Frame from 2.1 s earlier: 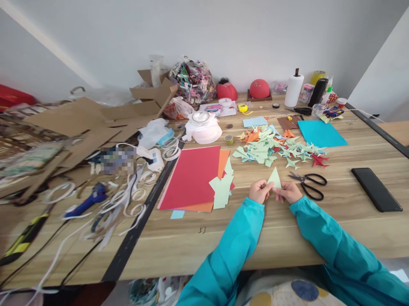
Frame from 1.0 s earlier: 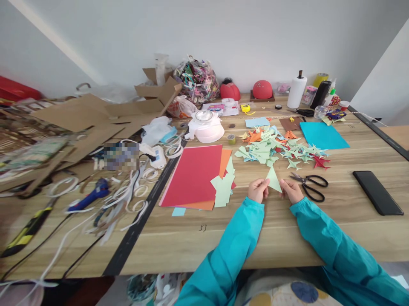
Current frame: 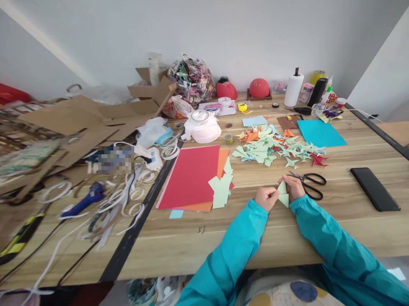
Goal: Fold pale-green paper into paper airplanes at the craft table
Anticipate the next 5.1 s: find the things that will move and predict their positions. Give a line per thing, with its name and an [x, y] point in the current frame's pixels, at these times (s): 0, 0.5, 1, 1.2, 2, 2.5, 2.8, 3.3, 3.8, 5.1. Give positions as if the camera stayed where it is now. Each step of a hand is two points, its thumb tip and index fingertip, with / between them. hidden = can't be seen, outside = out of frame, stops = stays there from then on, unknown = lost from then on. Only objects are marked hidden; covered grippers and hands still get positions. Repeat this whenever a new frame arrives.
pale-green folded paper: [282, 193] [280, 184] [279, 184] [278, 184] [274, 188] [272, 194] [272, 196] [273, 190] [271, 191] [269, 177]
left hand: [280, 191]/[275, 202] [279, 187]/[274, 196] [276, 185]/[271, 194] [275, 184]/[271, 194] [273, 183]/[272, 185] [274, 184]/[270, 188] [272, 181]/[268, 188] [272, 180]/[272, 180] [269, 179]/[270, 180] [270, 180]/[268, 182]
right hand: [283, 175]/[280, 182] [275, 183]/[276, 189] [274, 183]/[274, 188] [275, 182]/[274, 188] [273, 185]/[279, 193] [271, 190]/[273, 195] [269, 193]/[277, 198] [272, 187]/[276, 193] [270, 189]/[276, 194] [275, 181]/[279, 189]

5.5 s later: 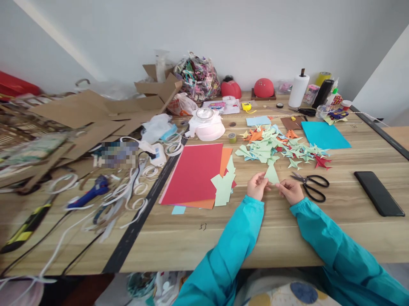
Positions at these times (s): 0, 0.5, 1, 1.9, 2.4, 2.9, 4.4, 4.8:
pale-green folded paper: [272, 175] [269, 176] [274, 179] [278, 185] [277, 186] [274, 186] [279, 187] [280, 190]
left hand: [270, 177]/[266, 173] [275, 182]/[267, 173] [278, 184]/[272, 174] [279, 188]/[277, 178] [279, 186]/[277, 179] [275, 192]/[277, 177] [281, 191]/[282, 181] [279, 183]/[277, 179]
right hand: [276, 185]/[280, 191] [274, 189]/[277, 196] [276, 188]/[279, 196] [280, 183]/[280, 191] [279, 184]/[277, 187] [281, 184]/[279, 184] [283, 188]/[277, 183] [282, 189]/[275, 185]

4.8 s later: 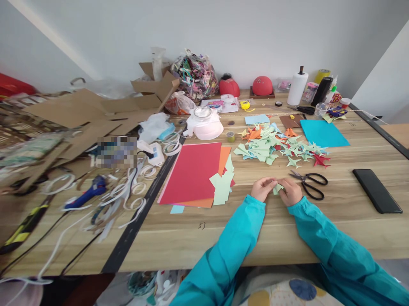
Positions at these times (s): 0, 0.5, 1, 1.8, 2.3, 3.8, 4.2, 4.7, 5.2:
left hand: [277, 181]/[275, 178] [278, 184]/[276, 179] [281, 190]/[278, 181] [271, 177]/[274, 178] [273, 181]/[272, 178] [277, 186]/[273, 183] [281, 194]/[276, 183] [277, 182]/[274, 183] [278, 185]/[275, 186]

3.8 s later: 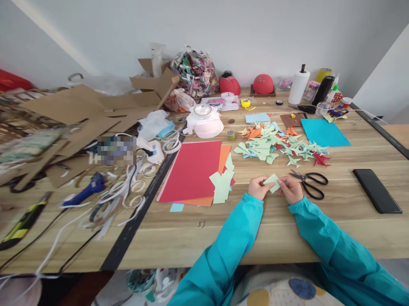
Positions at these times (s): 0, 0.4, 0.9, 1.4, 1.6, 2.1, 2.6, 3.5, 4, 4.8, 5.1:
pale-green folded paper: [272, 183] [276, 186] [278, 186] [278, 191] [278, 192] [281, 189] [273, 191] [270, 192] [268, 191] [275, 195] [276, 193]
left hand: [278, 185]/[273, 182] [282, 193]/[276, 182] [278, 181]/[275, 182] [279, 184]/[275, 186] [280, 185]/[276, 187] [278, 182]/[272, 186] [276, 181]/[273, 184] [274, 180]/[271, 187] [273, 178]/[269, 185] [278, 184]/[273, 192] [277, 184]/[275, 189]
right hand: [279, 181]/[278, 183] [279, 181]/[279, 184] [280, 179]/[281, 182] [278, 182]/[279, 185] [278, 181]/[280, 188] [281, 179]/[285, 185] [275, 184]/[276, 186] [271, 189]/[275, 193] [272, 188]/[276, 196] [276, 182]/[279, 189] [277, 181]/[282, 189]

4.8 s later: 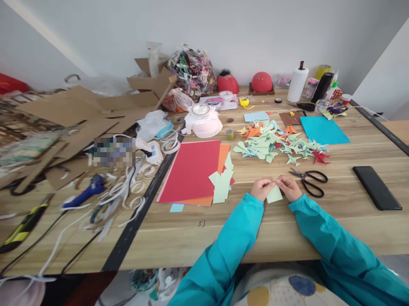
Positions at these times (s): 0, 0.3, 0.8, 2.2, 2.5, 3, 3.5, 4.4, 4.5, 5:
pale-green folded paper: [274, 194] [275, 192] [275, 191] [276, 185] [274, 182] [273, 179] [278, 182] stops
left hand: [278, 183]/[272, 190] [276, 183]/[274, 188] [273, 184]/[271, 188] [276, 182]/[273, 184] [277, 182]/[273, 180] [277, 183]/[272, 171] [279, 185]/[280, 177] stops
right hand: [276, 180]/[279, 187] [277, 179]/[282, 188] [276, 180]/[278, 187] [277, 179]/[277, 181] [278, 178]/[279, 180] [276, 180]/[277, 183] [281, 175]/[281, 181] [282, 173]/[281, 179] stops

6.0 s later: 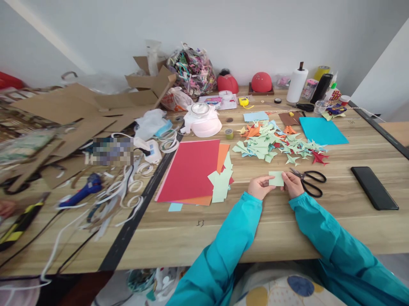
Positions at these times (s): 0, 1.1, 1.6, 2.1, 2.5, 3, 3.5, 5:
left hand: [279, 188]/[276, 177] [272, 178]/[273, 174] [269, 175]/[271, 171] [272, 179]/[268, 172] [273, 179]/[270, 178] [272, 180]/[268, 176] [270, 177]/[266, 173] [275, 181]/[270, 176]
right hand: [282, 173]/[280, 179] [281, 178]/[278, 173] [281, 177]/[280, 176] [280, 181]/[277, 179] [281, 181]/[276, 181] [275, 183]/[276, 181] [279, 183]/[278, 174] [279, 178]/[281, 178]

